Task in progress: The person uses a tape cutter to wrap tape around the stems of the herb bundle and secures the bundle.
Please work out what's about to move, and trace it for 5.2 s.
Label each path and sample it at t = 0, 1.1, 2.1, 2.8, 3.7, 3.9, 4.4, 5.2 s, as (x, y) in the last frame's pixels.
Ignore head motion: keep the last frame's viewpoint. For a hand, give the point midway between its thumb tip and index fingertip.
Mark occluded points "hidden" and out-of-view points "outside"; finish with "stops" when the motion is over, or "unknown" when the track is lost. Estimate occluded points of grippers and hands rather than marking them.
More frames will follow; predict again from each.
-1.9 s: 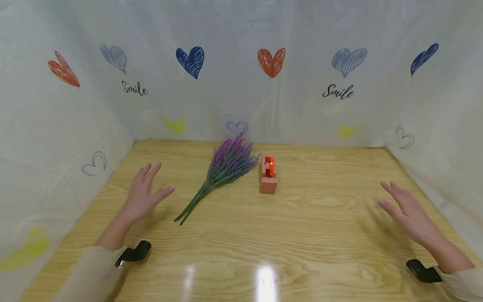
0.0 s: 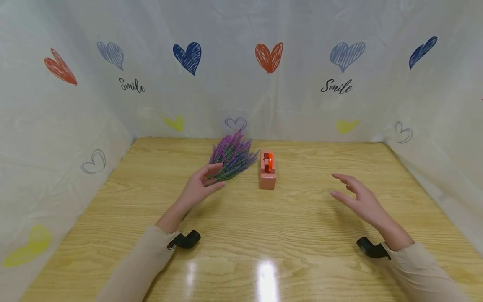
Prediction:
left hand: (220, 174) (246, 171) (265, 170) stops
right hand: (332, 184) (305, 185) (286, 178) (271, 176) (268, 175) (268, 175) (270, 171) (269, 178)

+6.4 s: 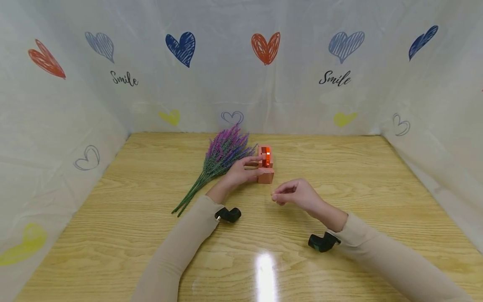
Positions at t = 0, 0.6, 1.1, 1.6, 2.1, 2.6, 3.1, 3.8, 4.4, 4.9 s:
purple lavender bundle: (220, 160) (220, 160) (220, 160) (220, 160) (220, 160) (220, 160) (220, 160) (219, 161) (216, 161) (208, 163)
left hand: (263, 165) (263, 165) (263, 165) (262, 165) (249, 162) (204, 165) (184, 184) (186, 195) (177, 187) (162, 189)
right hand: (272, 198) (272, 212) (272, 221) (273, 225) (273, 224) (270, 224) (270, 225) (271, 226) (272, 225) (275, 217)

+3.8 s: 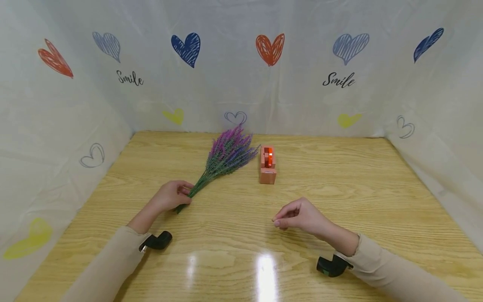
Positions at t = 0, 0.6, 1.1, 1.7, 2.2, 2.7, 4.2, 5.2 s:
purple lavender bundle: (223, 160) (219, 160) (211, 162) (207, 177) (220, 196) (245, 203) (346, 191) (341, 204)
left hand: (189, 194) (180, 185) (165, 188) (152, 201) (160, 210) (185, 211) (265, 200) (270, 207)
right hand: (273, 225) (274, 225) (277, 217) (281, 205) (283, 191) (282, 182) (279, 192) (274, 213)

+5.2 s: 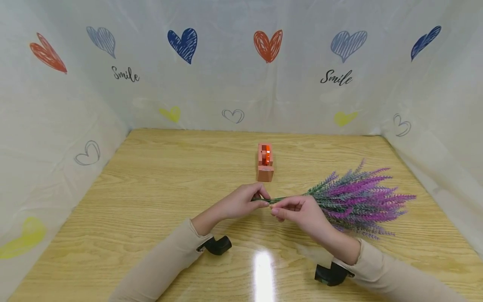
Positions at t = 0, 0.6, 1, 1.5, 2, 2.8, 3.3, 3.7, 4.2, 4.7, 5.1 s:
left hand: (267, 205) (267, 203) (268, 198) (268, 200) (269, 198) (269, 198) (269, 198) (271, 201) (267, 197) (267, 188) (268, 191)
right hand: (272, 211) (271, 218) (270, 219) (269, 216) (268, 232) (279, 198) stops

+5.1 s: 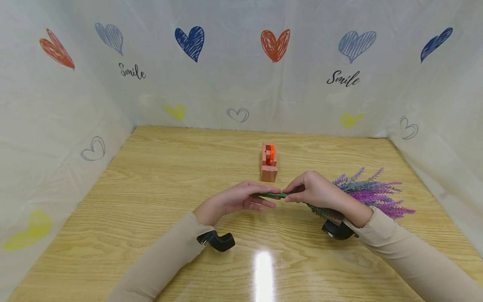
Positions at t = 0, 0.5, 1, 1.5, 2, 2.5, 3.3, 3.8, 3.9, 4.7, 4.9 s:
purple lavender bundle: (346, 194) (345, 194) (344, 191) (344, 192) (344, 187) (344, 189) (344, 190) (341, 186) (341, 186) (334, 180) (338, 183)
left hand: (273, 191) (269, 191) (268, 198) (268, 197) (269, 196) (269, 194) (269, 191) (267, 188) stops
right hand: (283, 199) (282, 200) (282, 202) (286, 202) (284, 199) (284, 197) (284, 195) (281, 192) stops

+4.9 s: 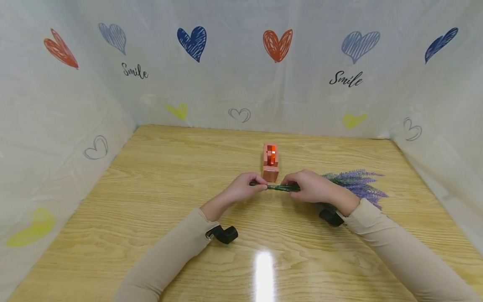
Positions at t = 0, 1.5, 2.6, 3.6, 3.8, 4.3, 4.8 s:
left hand: (265, 188) (266, 183) (265, 179) (268, 178) (268, 177) (269, 176) (273, 181)

